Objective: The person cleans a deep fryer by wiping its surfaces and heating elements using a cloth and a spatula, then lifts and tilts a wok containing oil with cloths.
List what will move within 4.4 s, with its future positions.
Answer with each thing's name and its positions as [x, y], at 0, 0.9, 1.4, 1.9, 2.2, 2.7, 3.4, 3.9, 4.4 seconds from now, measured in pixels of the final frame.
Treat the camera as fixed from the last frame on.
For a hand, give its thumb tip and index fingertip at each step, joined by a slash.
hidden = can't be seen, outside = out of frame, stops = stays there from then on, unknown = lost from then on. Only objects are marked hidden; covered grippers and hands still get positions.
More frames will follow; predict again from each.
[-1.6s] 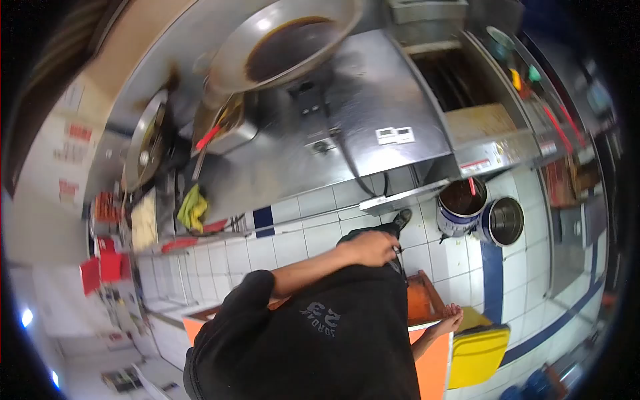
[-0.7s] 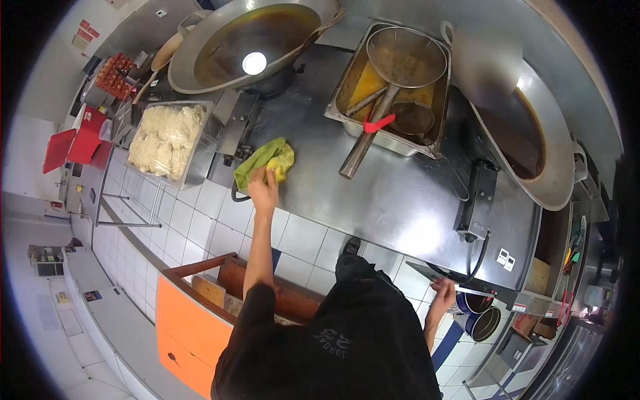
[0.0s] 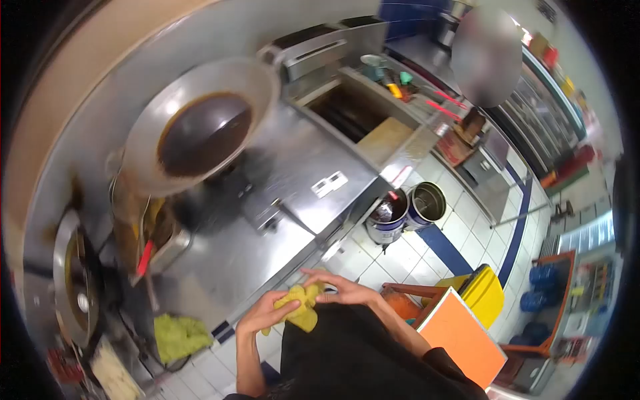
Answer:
yellow cloth: [299, 305] [394, 178] [384, 188] [400, 164] [415, 144] [423, 121] [400, 160] [394, 116] [391, 125]
left hand: [301, 301]/[302, 297] [401, 153]/[398, 150] [413, 178]/[404, 164] [425, 159]/[422, 143] [436, 145]/[434, 130] [426, 108]/[428, 104] [412, 151]/[412, 136] [396, 97]/[397, 90] [395, 112]/[394, 108]
right hand: [317, 300]/[306, 287] [426, 161]/[426, 160] [425, 185]/[422, 190] [442, 165]/[437, 164] [450, 210]/[445, 210] [465, 242]/[462, 241] [457, 223]/[453, 223] [456, 200]/[452, 201] [460, 207]/[457, 209]

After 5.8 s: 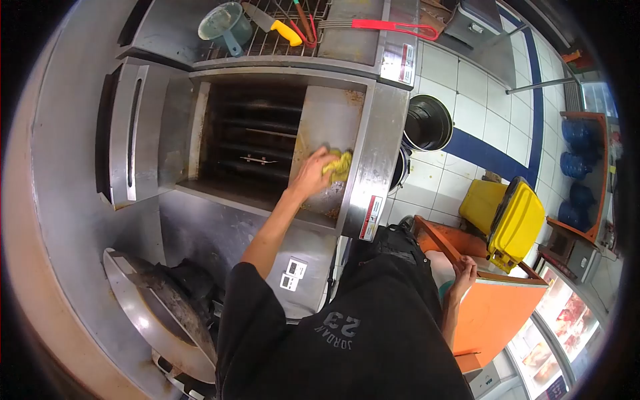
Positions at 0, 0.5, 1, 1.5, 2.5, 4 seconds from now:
yellow cloth: [338, 166] [332, 97] [341, 119] [335, 156] [316, 196] [327, 205]
left hand: [331, 170]/[338, 158] [332, 95]/[323, 88] [340, 112]/[341, 101] [334, 150]/[337, 138] [308, 196]/[308, 185] [327, 214]/[328, 201]
right hand: [470, 262]/[465, 259] [474, 271]/[470, 268] [475, 262]/[470, 259] [473, 267]/[467, 264] [470, 273]/[466, 269] [473, 275]/[470, 269]

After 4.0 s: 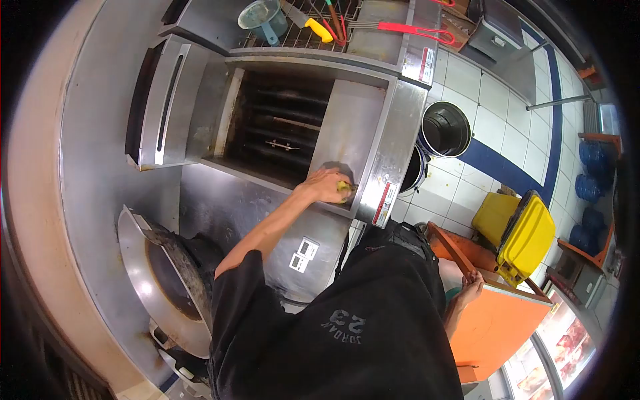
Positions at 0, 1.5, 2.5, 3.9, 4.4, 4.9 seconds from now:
left hand: [344, 195]/[345, 184] [346, 198]/[350, 182] [347, 197]/[346, 180] [345, 200]/[353, 177] [341, 195]/[349, 171] [339, 195]/[354, 179]
right hand: [480, 276]/[477, 270] [476, 279]/[473, 274] [479, 258]/[476, 254] [469, 274]/[465, 271] stops

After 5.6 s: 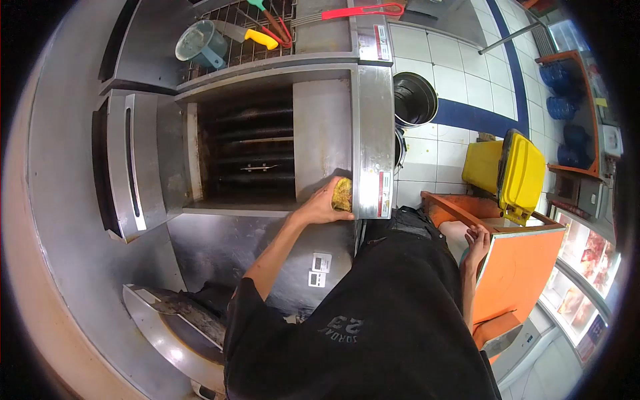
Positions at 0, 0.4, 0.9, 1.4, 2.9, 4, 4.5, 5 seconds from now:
yellow cloth: [342, 195] [340, 192] [331, 186] [304, 166] [589, 151] [545, 173] [560, 171] [579, 153]
yellow trash bin lid: [522, 176] [522, 176] [522, 176] [522, 176] [541, 196] [531, 198] [530, 195] [526, 189]
left hand: [351, 217]/[347, 182] [352, 211]/[345, 183] [341, 201]/[340, 177] [307, 174]/[297, 155] [591, 160]/[588, 138] [546, 173]/[551, 171] [560, 169]/[562, 170] [590, 176]/[592, 168]
right hand: [481, 229]/[477, 225] [481, 228]/[477, 225] [478, 220]/[474, 218] [480, 196]/[476, 195] [567, 197]/[567, 195] [567, 206]/[567, 203] [567, 200]/[568, 197] [559, 164]/[561, 153]

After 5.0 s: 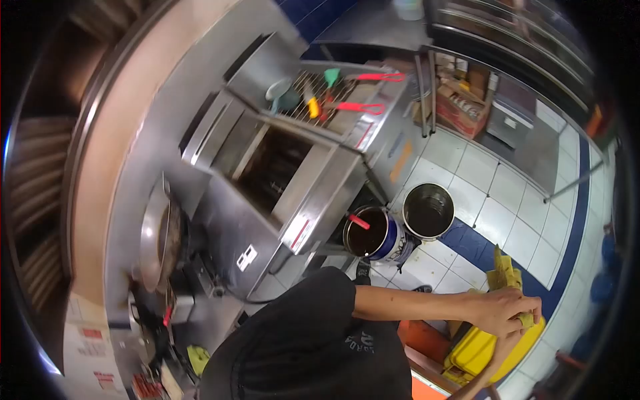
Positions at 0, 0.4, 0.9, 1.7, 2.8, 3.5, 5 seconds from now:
yellow cloth: [508, 285] [307, 205] [301, 165] [282, 207] [292, 202] [288, 222] [286, 222]
yellow trash bin lid: [487, 348] [484, 329] stops
left hand: [517, 329]/[529, 318] [286, 230]/[287, 177] [299, 158]/[297, 151] [275, 206]/[270, 202] [287, 207]/[290, 202] [282, 222]/[287, 222] [281, 221]/[289, 221]
right hand: [510, 317]/[526, 306] [319, 201]/[335, 188] [320, 231]/[330, 225] [366, 308]/[371, 307] [368, 319]/[371, 319] [363, 321]/[366, 321] [357, 308]/[360, 308]

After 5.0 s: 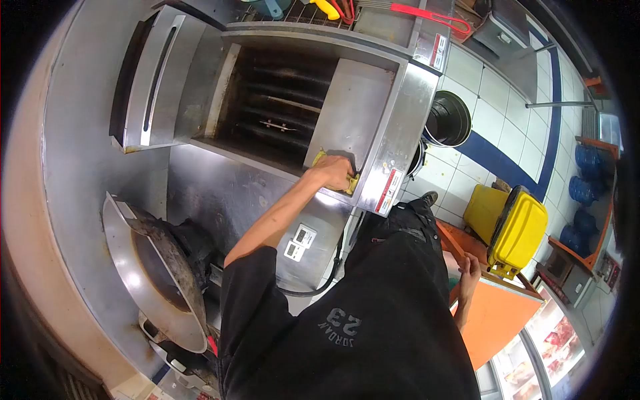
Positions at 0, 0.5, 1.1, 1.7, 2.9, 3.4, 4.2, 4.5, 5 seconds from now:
yellow cloth: [348, 181] [347, 177] [347, 184] [344, 182] [302, 146] [302, 140] [316, 165] [324, 165] [309, 162]
left hand: [343, 183]/[348, 177] [340, 182]/[342, 169] [347, 181]/[350, 176] [345, 176]/[345, 169] [321, 127]/[311, 122] [309, 121]/[307, 124] [319, 157]/[305, 151] [323, 172]/[302, 142] [312, 172]/[307, 160]
right hand: [468, 257]/[465, 254] [469, 254]/[466, 252] [470, 253]/[467, 251] [475, 252]/[472, 249] [320, 134]/[317, 123] [312, 141]/[312, 126] [335, 181]/[328, 178] [327, 169]/[326, 172] [310, 155]/[308, 153]

